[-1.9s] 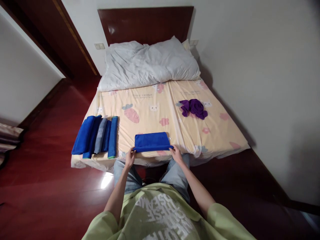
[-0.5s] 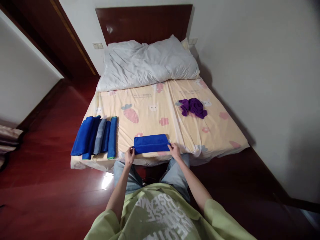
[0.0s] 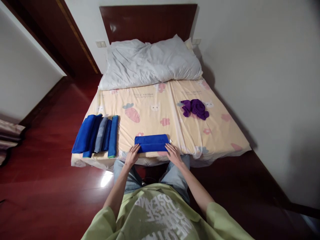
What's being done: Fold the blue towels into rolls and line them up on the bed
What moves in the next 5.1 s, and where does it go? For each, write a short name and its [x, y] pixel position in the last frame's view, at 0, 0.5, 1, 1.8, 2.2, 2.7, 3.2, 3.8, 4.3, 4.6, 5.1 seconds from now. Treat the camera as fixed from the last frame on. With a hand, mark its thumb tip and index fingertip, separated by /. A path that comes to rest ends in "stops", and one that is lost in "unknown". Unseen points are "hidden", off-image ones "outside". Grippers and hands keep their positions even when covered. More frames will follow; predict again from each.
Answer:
blue towel: [152, 143] [151, 149] [151, 145] [151, 144] [152, 145] [140, 142] [105, 138] [105, 137] [101, 135] [107, 134] [107, 134]
left hand: [137, 154]/[141, 147] [133, 157]/[140, 151] [134, 148]/[134, 145] [136, 145]/[138, 143] [136, 149]/[140, 145] [127, 154]/[131, 150] [103, 155]/[106, 149] [106, 155]/[108, 148] [109, 157]/[112, 151] [142, 154]/[144, 153] [156, 143]/[157, 138]
right hand: [168, 152]/[164, 145] [171, 154]/[164, 150] [168, 146]/[167, 143] [167, 144]/[164, 141] [167, 147]/[163, 144] [157, 131]/[153, 132] [114, 120]/[112, 122] [111, 122]/[110, 125] unknown

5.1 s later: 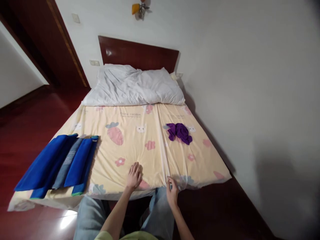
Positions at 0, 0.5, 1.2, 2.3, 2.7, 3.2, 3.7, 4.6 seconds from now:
purple towel: [179, 133] [179, 132] [158, 155] [141, 186] [129, 190] [80, 205] [118, 174] [159, 175]
left hand: [140, 172]/[141, 165] [139, 173]/[141, 164] [133, 186]/[135, 177] [96, 227]/[89, 227] [64, 222]/[67, 217] outside outside [43, 145]/[48, 143]
right hand: [169, 180]/[166, 176] [168, 135]/[165, 134] [142, 189]/[135, 188] [137, 210]/[133, 210] [145, 200]/[140, 197] [166, 179]/[162, 174] [198, 164]/[194, 159] [241, 150]/[240, 150]

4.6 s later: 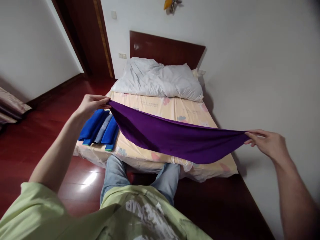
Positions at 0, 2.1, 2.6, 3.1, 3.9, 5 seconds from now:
purple towel: [173, 139] [160, 140] [157, 143] [155, 140] [149, 137] [156, 134]
left hand: [112, 98]/[109, 100] [127, 132]/[128, 134] [135, 121]/[133, 123] [131, 118]/[129, 118] [130, 114]/[129, 114] [130, 148]/[130, 142]
right hand: [245, 129]/[245, 131] [198, 147]/[197, 147] [189, 129]/[189, 129] [190, 125]/[189, 126] [187, 122]/[186, 122] [186, 154]/[187, 148]

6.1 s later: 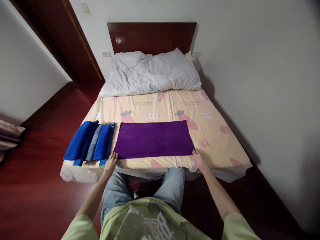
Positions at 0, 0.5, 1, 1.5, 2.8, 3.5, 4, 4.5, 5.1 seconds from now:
purple towel: [154, 139] [153, 140] [153, 140] [152, 139] [154, 139] [155, 139] [154, 139] [154, 135] [148, 115]
left hand: [114, 161]/[119, 153] [153, 165]/[153, 156] [154, 170]/[158, 161] [147, 178]/[154, 168] [156, 122]/[154, 123] [157, 125]/[155, 124] [156, 122]/[155, 122] [153, 105]/[150, 108] [113, 84]/[110, 92]
right hand: [194, 156]/[189, 151] [166, 161]/[166, 152] [160, 162]/[159, 160] [155, 158]/[155, 158] [155, 156]/[153, 156] [155, 156]/[153, 156] [155, 155]/[154, 155] [168, 150]/[164, 150] [198, 96]/[197, 100]

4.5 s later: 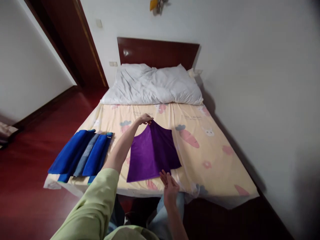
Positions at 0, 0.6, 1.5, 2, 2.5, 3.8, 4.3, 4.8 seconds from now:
purple towel: [153, 152] [149, 133] [153, 131] [152, 135] [153, 132] [143, 115] [142, 152] [143, 158]
left hand: [155, 120]/[151, 122] [115, 100]/[111, 107] [116, 100]/[115, 106] [120, 101]/[119, 105] [123, 102]/[122, 101] [116, 95]/[114, 96] [114, 168]/[117, 169] unknown
right hand: [168, 174]/[164, 172] [208, 123]/[206, 127] [210, 123]/[209, 127] [204, 134]/[215, 137] [203, 139]/[207, 133] [171, 102]/[176, 103] [170, 168]/[169, 169] unknown

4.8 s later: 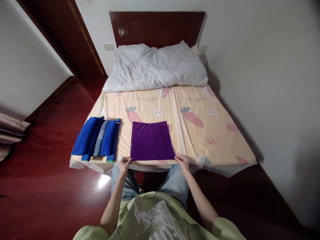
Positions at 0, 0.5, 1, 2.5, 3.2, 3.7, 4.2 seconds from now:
purple towel: [151, 137] [151, 142] [152, 145] [151, 144] [151, 143] [151, 143] [151, 140]

